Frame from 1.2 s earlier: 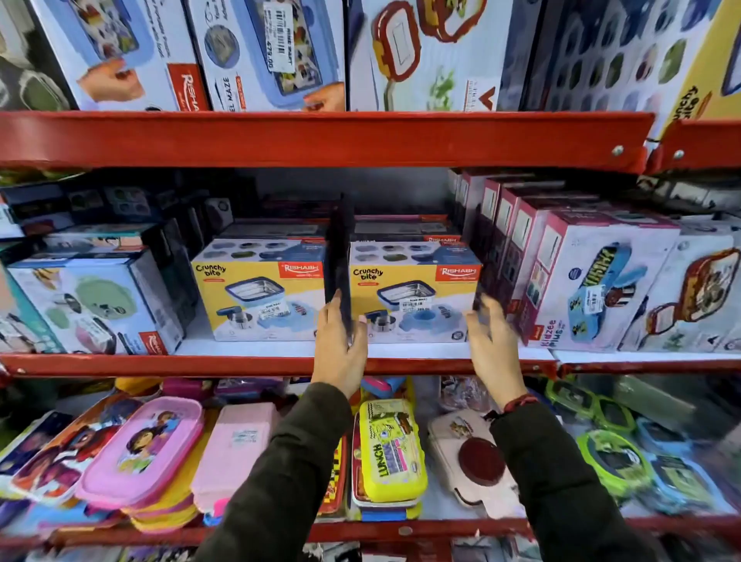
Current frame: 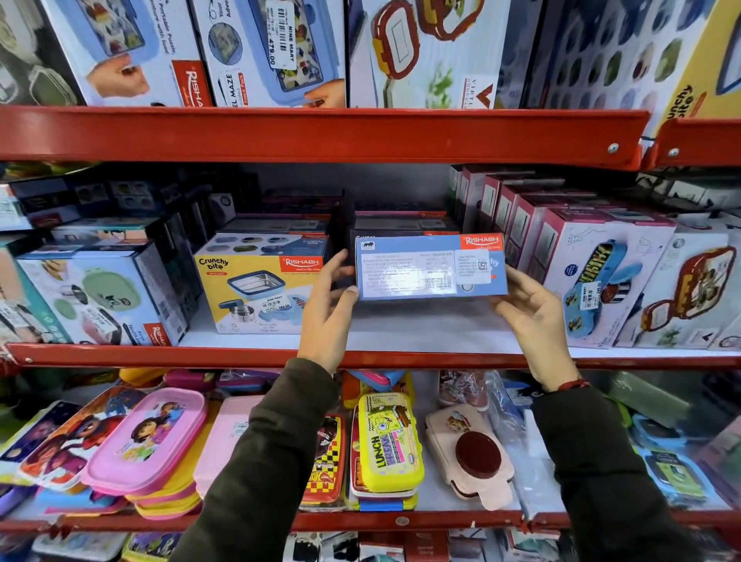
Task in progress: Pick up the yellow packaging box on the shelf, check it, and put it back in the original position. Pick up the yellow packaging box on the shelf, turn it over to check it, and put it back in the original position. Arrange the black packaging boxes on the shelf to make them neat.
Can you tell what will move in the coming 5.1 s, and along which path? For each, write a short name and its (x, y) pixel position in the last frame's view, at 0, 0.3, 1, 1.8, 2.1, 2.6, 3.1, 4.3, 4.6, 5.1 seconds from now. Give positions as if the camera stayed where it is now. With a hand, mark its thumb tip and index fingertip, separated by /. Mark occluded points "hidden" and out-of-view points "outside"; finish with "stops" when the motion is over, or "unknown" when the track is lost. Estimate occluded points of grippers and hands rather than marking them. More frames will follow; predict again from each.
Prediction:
yellow and black Crunchy Bite box: (430, 276) (419, 288) (411, 288) stops
yellow and black Crunchy Bite box: (262, 286) (262, 286) (262, 286) (255, 285) (255, 284) (238, 277) (233, 278) (241, 285) (234, 297) (227, 301)
left hand: (354, 288)/(348, 255) (355, 261)/(355, 253) (356, 292)/(336, 270) (208, 293)/(191, 290) (206, 317)/(199, 291) (177, 299)/(167, 287) (179, 313)/(162, 265) (154, 262)/(195, 262) (138, 274)/(183, 268) (149, 298)/(158, 282)
right hand: (494, 305)/(498, 264) (477, 290)/(482, 271) (475, 307)/(490, 277) (308, 299)/(332, 297) (293, 308)/(318, 291) (300, 327)/(318, 299) (310, 299)/(317, 270) (304, 294)/(323, 269) (316, 298)/(321, 280) (304, 322)/(323, 284)

